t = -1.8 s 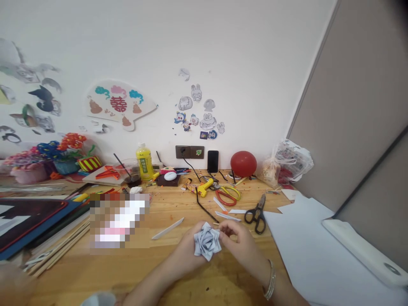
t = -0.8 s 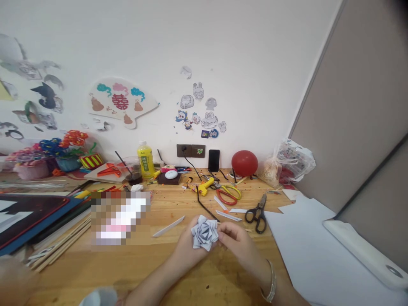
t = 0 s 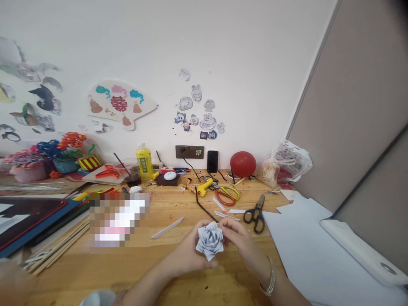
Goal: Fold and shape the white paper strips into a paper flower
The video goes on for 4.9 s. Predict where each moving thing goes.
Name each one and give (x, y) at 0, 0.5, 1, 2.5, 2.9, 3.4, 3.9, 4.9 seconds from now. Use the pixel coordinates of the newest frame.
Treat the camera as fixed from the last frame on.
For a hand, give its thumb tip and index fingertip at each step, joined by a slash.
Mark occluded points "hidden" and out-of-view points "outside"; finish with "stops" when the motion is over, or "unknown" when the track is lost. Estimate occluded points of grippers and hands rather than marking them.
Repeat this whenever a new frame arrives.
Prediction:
white paper flower: (210, 241) (204, 235) (203, 235) (205, 243) (205, 244) (205, 241) (202, 237) (207, 226)
left hand: (217, 269)/(215, 231) (217, 250)/(210, 231) (216, 248)/(209, 234) (213, 254)/(211, 234) (213, 256)/(212, 234) (213, 255)/(212, 233) (211, 252)/(211, 232) (208, 228)/(210, 213)
right hand: (219, 227)/(221, 235) (216, 229)/(220, 242) (214, 236)/(214, 244) (218, 242)/(219, 250) (216, 239)/(218, 248) (211, 236)/(216, 244) (213, 235)/(217, 245) (218, 227)/(220, 233)

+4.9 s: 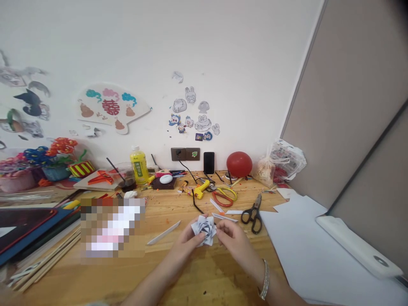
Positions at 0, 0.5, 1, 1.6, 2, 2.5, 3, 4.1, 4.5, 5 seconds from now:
white paper flower: (204, 229) (207, 232) (205, 232) (205, 233) (204, 232) (204, 229) (204, 229) (209, 226) stops
left hand: (205, 231)/(207, 216) (211, 240)/(210, 220) (207, 237)/(210, 220) (202, 227)/(210, 221) (203, 226)/(209, 220) (201, 222)/(205, 217) (207, 228)/(205, 219) (204, 223)/(202, 225) (201, 225)/(202, 224) (202, 230)/(206, 222)
right hand: (215, 230)/(217, 235) (217, 234)/(216, 240) (215, 232)/(220, 240) (213, 232)/(218, 241) (213, 233)/(216, 240) (212, 235)/(214, 239) (214, 234)/(214, 239) (219, 226)/(216, 230) (223, 227)/(217, 224) (221, 226)/(216, 226)

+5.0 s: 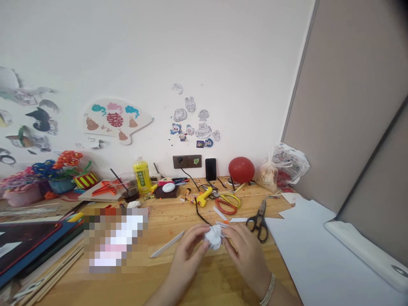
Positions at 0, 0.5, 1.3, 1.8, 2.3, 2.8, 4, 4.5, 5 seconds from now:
white paper flower: (214, 236) (214, 240) (210, 241) (209, 245) (210, 247) (213, 253) (211, 245) stops
left hand: (207, 241)/(211, 232) (203, 237)/(209, 232) (214, 249)/(212, 231) (216, 247)/(217, 241) (215, 244)/(216, 245) (220, 254)/(219, 245) (216, 253)/(217, 238) (216, 248)/(213, 239) (212, 245)/(213, 237)
right hand: (226, 236)/(221, 236) (226, 235)/(220, 237) (223, 241)/(220, 246) (222, 244)/(224, 254) (220, 242)/(224, 255) (220, 239)/(225, 254) (219, 237)/(225, 252) (219, 241)/(225, 255) (222, 240)/(226, 255)

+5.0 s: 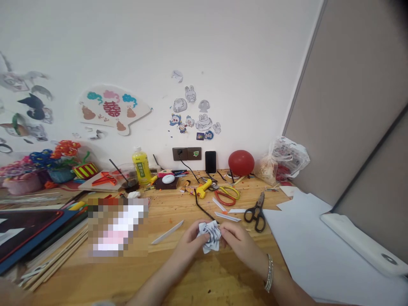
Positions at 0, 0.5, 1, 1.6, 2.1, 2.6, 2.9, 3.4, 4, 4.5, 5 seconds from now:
left hand: (211, 234)/(212, 226) (212, 235)/(213, 227) (214, 236)/(214, 227) (216, 233)/(217, 233) (211, 229)/(215, 229) (209, 226)/(207, 221) (211, 230)/(209, 224) (211, 231)/(210, 224) (209, 231)/(211, 225) (211, 231)/(211, 222) (208, 226)/(209, 220)
right hand: (220, 229)/(223, 242) (219, 232)/(222, 244) (222, 235)/(222, 243) (223, 237)/(224, 244) (219, 229)/(221, 237) (219, 225)/(221, 233) (221, 232)/(218, 233) (223, 234)/(220, 238) (220, 234)/(221, 243) (220, 229)/(221, 240) (219, 226)/(220, 239)

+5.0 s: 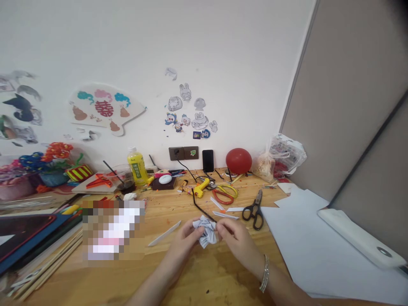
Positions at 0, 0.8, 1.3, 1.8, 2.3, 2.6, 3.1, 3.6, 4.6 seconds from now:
white paper flower: (206, 230) (207, 236) (207, 237) (206, 238) (209, 241) (207, 238) (206, 233) (207, 235) (208, 239)
left hand: (205, 226)/(207, 220) (211, 235)/(210, 226) (213, 237)/(211, 225) (212, 236)/(211, 224) (217, 244)/(214, 223) (214, 241)/(211, 228) (213, 235)/(212, 228) (212, 234)/(214, 232) (214, 239)/(212, 229)
right hand: (216, 226)/(218, 239) (220, 234)/(220, 241) (220, 235)/(220, 243) (217, 235)/(220, 243) (217, 231)/(216, 238) (218, 233)/(218, 238) (219, 234)/(222, 242) (218, 234)/(222, 243) (216, 229)/(218, 236)

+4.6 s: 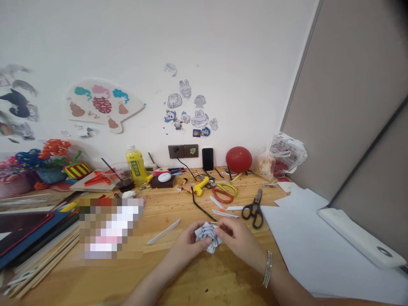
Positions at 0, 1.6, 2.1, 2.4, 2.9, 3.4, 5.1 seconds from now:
white paper flower: (208, 237) (216, 223) (215, 226) (215, 227) (213, 231) (209, 232) (209, 227)
left hand: (213, 238)/(212, 228) (220, 223)/(217, 218) unknown
right hand: (216, 228)/(217, 235) (226, 223)/(223, 231) unknown

